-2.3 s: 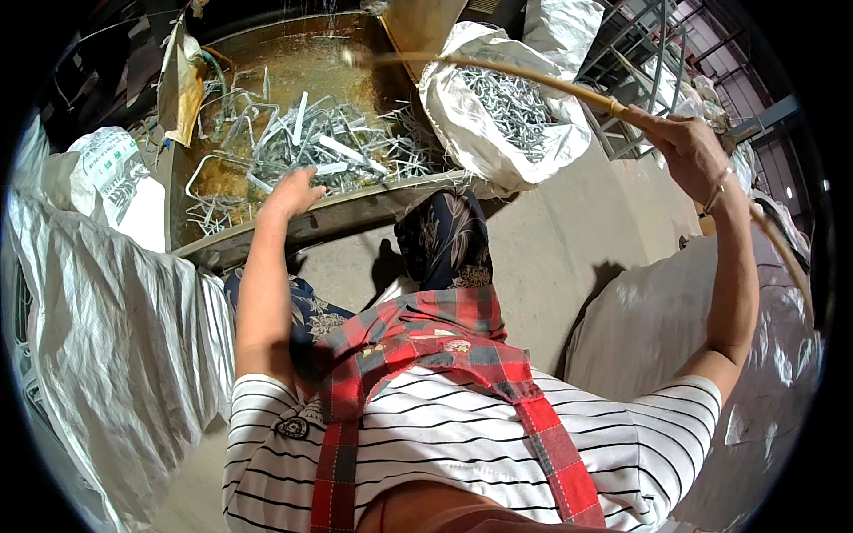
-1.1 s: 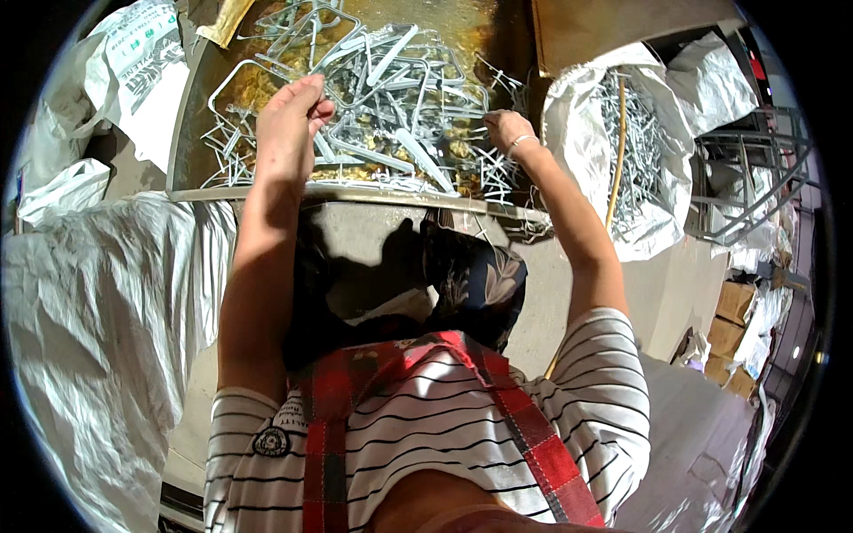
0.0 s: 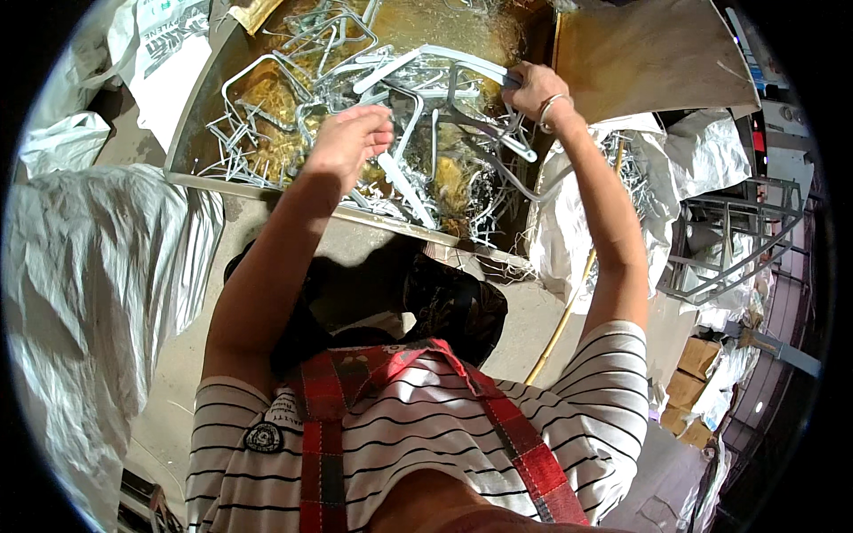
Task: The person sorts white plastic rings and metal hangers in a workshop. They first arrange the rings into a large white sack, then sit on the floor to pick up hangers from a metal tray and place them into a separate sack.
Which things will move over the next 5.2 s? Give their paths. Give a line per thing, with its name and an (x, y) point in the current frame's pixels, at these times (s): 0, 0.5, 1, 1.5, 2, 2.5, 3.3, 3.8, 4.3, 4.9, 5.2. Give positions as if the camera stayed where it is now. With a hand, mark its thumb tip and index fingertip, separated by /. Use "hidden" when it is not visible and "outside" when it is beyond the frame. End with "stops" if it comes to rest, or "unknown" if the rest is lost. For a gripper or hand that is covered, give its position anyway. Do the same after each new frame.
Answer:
bunch of white plastic rings: (460, 93) (403, 158) (401, 158) (311, 107) (373, 68) (428, 123) (252, 78) (275, 79) (354, 98) (343, 91) (325, 61)
left hand: (380, 112)/(388, 113) (373, 116)/(378, 124) (330, 105)/(342, 109) (271, 59)/(289, 67) (408, 102)/(410, 96) (419, 147)/(407, 127) (199, 74)/(218, 85) (249, 53)/(258, 64) (378, 90)/(368, 82) (368, 89)/(371, 74) (338, 83)/(327, 79)
right hand: (510, 91)/(518, 78) (400, 203)/(418, 174) (440, 219)/(441, 197) (498, 191)/(511, 187) (534, 121)/(541, 119) (479, 39)/(471, 35) (528, 142)/(524, 153) (517, 88)/(520, 79) (562, 37)/(555, 52) (407, 93)/(393, 76) (449, 50)/(456, 34)

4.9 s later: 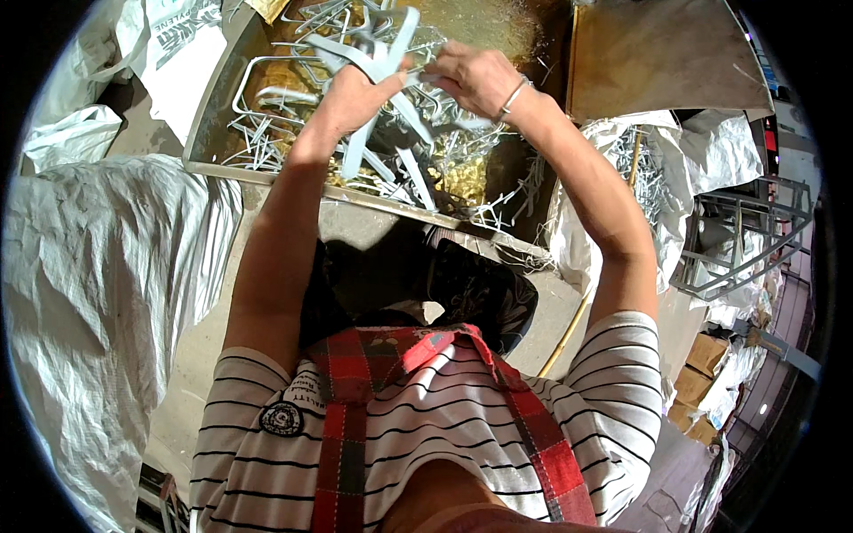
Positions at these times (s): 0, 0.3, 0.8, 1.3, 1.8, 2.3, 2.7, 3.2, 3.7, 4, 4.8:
bunch of white plastic rings: (376, 80) (355, 50) (318, 120) (323, 49) (435, 103) (418, 99) (319, 69) (313, 65) (307, 61) (306, 63) (402, 72)
left hand: (402, 79)/(404, 64) (369, 72)/(356, 67) (330, 155)/(323, 152) (340, 49)/(330, 57) (446, 124)/(439, 112) (434, 114)/(428, 104) (293, 34)/(304, 52) (320, 46)/(322, 47) (309, 46)/(316, 42) (310, 51)/(316, 49) (424, 91)/(415, 77)
right hand: (440, 84)/(427, 66) (479, 43)/(485, 27) (445, 108)/(441, 100) (464, 139)/(474, 122) (461, 140)/(456, 137) (429, 86)/(429, 91) (544, 51)/(532, 61) (465, 24)/(459, 31) (481, 98)/(479, 105) (474, 110)/(480, 113) (466, 68)/(482, 68)

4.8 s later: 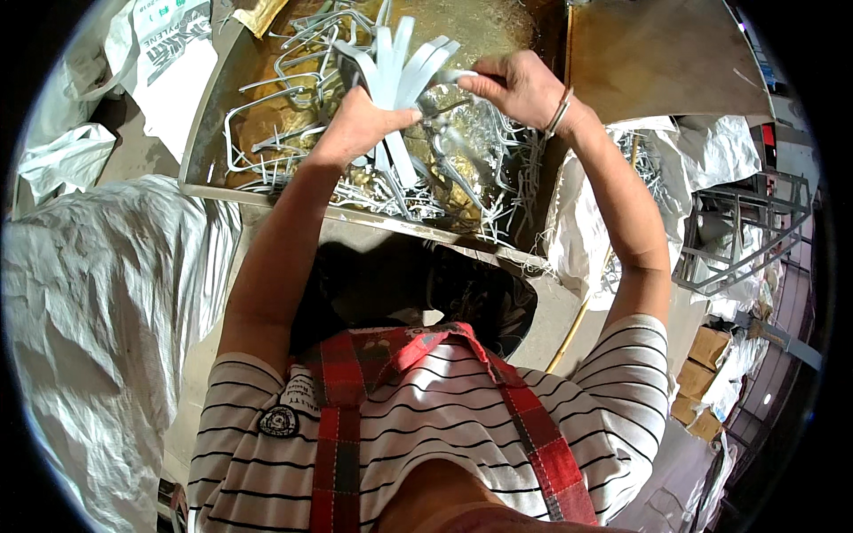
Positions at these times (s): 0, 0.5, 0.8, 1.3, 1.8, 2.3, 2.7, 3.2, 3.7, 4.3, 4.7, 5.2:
bunch of white plastic rings: (393, 91) (356, 67) (361, 72) (305, 79) (361, 87) (312, 75) (290, 75) (327, 71) (384, 71) (336, 104) (368, 143) (359, 151)
left hand: (416, 111)/(406, 95) (384, 75)/(381, 56) (363, 71)/(362, 63) (339, 70)/(332, 67) (359, 60)/(361, 71) (295, 41)/(302, 46) (298, 41)/(298, 42) (260, 45)/(275, 47) (407, 98)/(400, 79) (379, 100)/(391, 98) (361, 92)/(373, 85) (291, 146)/(321, 122)
right hand: (459, 87)/(475, 84) (491, 50)/(478, 59) (396, 129)/(389, 127) (492, 73)/(508, 78) (407, 158)/(393, 88) (366, 148)/(383, 149) (427, 162)/(430, 158) (406, 147)/(406, 152) (602, 138)/(608, 139) (490, 117)/(479, 107) (418, 232)/(409, 211) (401, 144)/(385, 149)

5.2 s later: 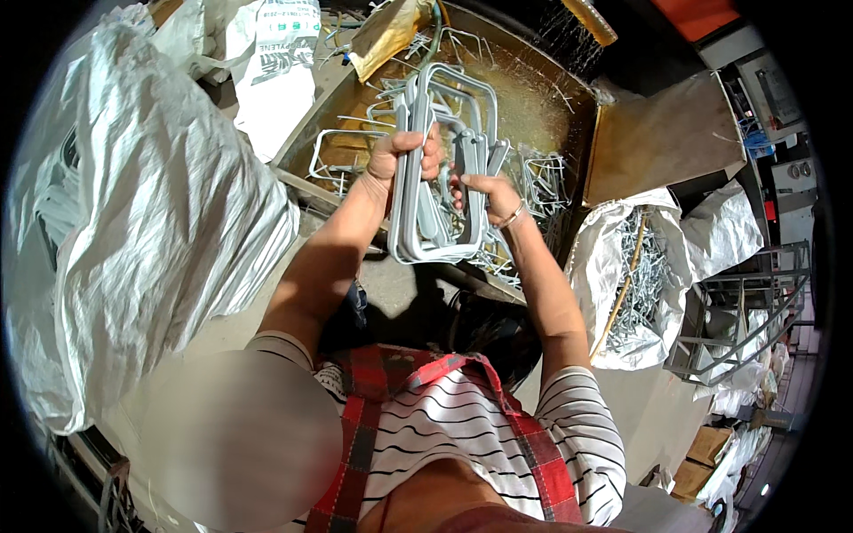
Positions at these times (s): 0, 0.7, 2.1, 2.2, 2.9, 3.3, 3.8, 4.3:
bunch of white plastic rings: (443, 167) outside hidden hidden hidden hidden hidden hidden
bunch of white plastic rings: hidden hidden hidden hidden (497, 213) (502, 181) (450, 180) (435, 169)
left hand: (414, 138)/(431, 134) (40, 219)/(59, 123) (154, 526)/(123, 513) (169, 489)/(142, 479) (452, 166)/(451, 167) (431, 143)/(431, 143) (422, 162)/(421, 162) (419, 174)/(418, 178)
right hand: (466, 176)/(453, 180) outside outside outside (499, 239)/(500, 235) (483, 205)/(493, 201) (434, 217)/(434, 201) (432, 204)/(431, 189)

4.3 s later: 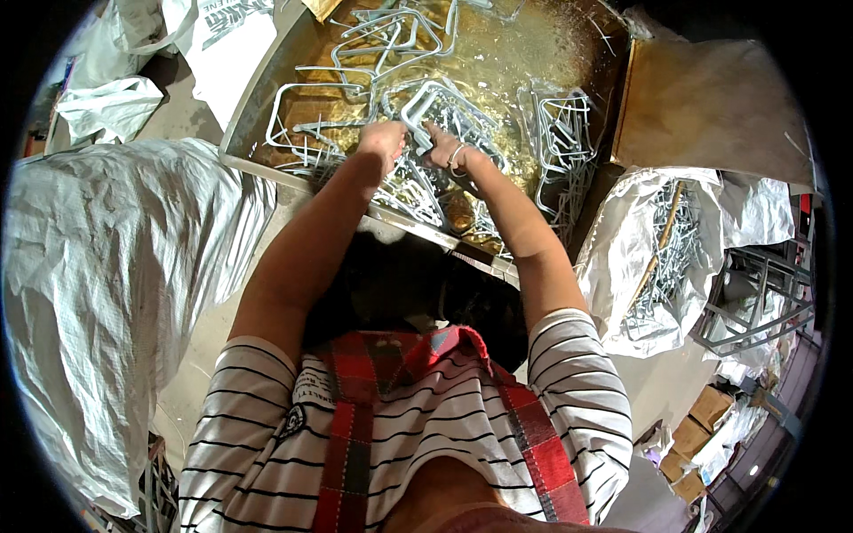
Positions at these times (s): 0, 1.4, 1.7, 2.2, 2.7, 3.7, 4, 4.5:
bunch of white plastic rings: (429, 113) (417, 116) (351, 51) (453, 122) (365, 88) (334, 71) (423, 59) (394, 83)
left hand: (405, 127)/(403, 132) (314, 69)/(329, 78) (422, 76)/(417, 71) (462, 111)/(461, 111) (362, 52)/(371, 52) (368, 51)/(372, 56) (450, 118)/(443, 116) (404, 68)/(407, 75)
right hand: (427, 157)/(426, 136) (510, 193)/(510, 183) (564, 155)/(564, 156) (513, 131)/(504, 115) (482, 156)/(484, 143) (528, 149)/(530, 134) (492, 139)/(491, 127) (540, 133)/(556, 133)

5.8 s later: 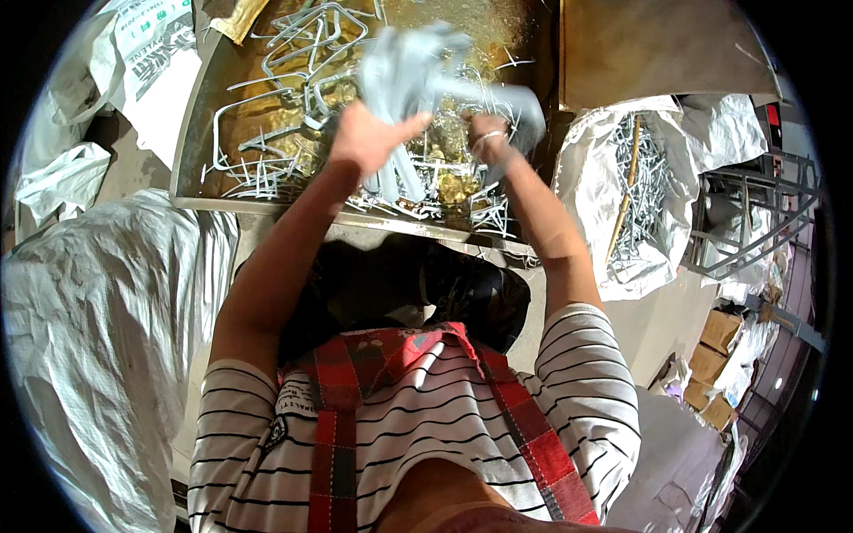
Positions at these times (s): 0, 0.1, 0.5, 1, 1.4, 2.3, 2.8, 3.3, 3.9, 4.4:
bunch of white plastic rings: (400, 100) (382, 96) (370, 104) (309, 98) (322, 96) (364, 109) (354, 103) (322, 75) (339, 87) (358, 81)
left hand: (419, 121)/(399, 121) (398, 85)/(382, 95) (379, 87)/(388, 90) (315, 75)/(317, 88) (324, 74)/(333, 82) (371, 63)/(381, 74) (357, 67)/(359, 69) (287, 56)/(292, 53) (365, 82)/(356, 69) (376, 89)/(377, 66)
right hand: (462, 116)/(466, 121) (527, 92)/(521, 98) (477, 56)/(471, 79) (470, 116)/(492, 120) (513, 117)/(519, 110) (465, 72)/(479, 62) (446, 84)/(456, 76) (466, 116)/(461, 117) (588, 70)/(590, 83) (425, 45)/(416, 23)

